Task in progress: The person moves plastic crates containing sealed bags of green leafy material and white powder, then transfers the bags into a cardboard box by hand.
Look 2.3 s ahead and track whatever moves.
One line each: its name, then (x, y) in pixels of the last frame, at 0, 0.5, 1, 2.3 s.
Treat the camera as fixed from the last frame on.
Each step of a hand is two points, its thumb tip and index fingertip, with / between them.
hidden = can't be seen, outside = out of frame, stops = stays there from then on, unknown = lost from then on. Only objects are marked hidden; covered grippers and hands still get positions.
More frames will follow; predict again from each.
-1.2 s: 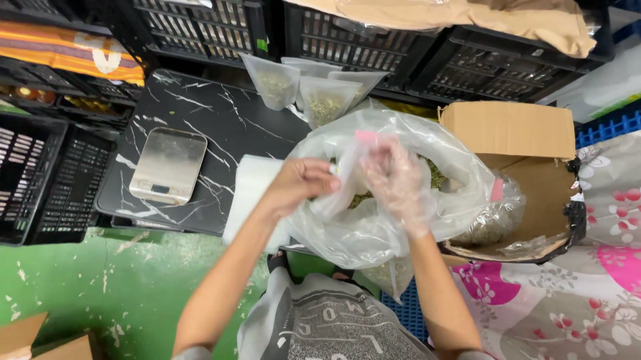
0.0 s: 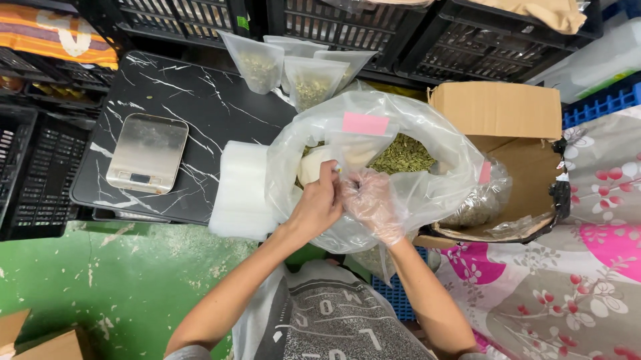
left hand: (339, 196)/(338, 169) (335, 192)/(333, 165) (338, 187)/(337, 165) (335, 226)/(324, 136)
right hand: (346, 184)/(347, 193) (339, 182)/(341, 196) (339, 186)/(343, 191) (349, 175)/(363, 183)

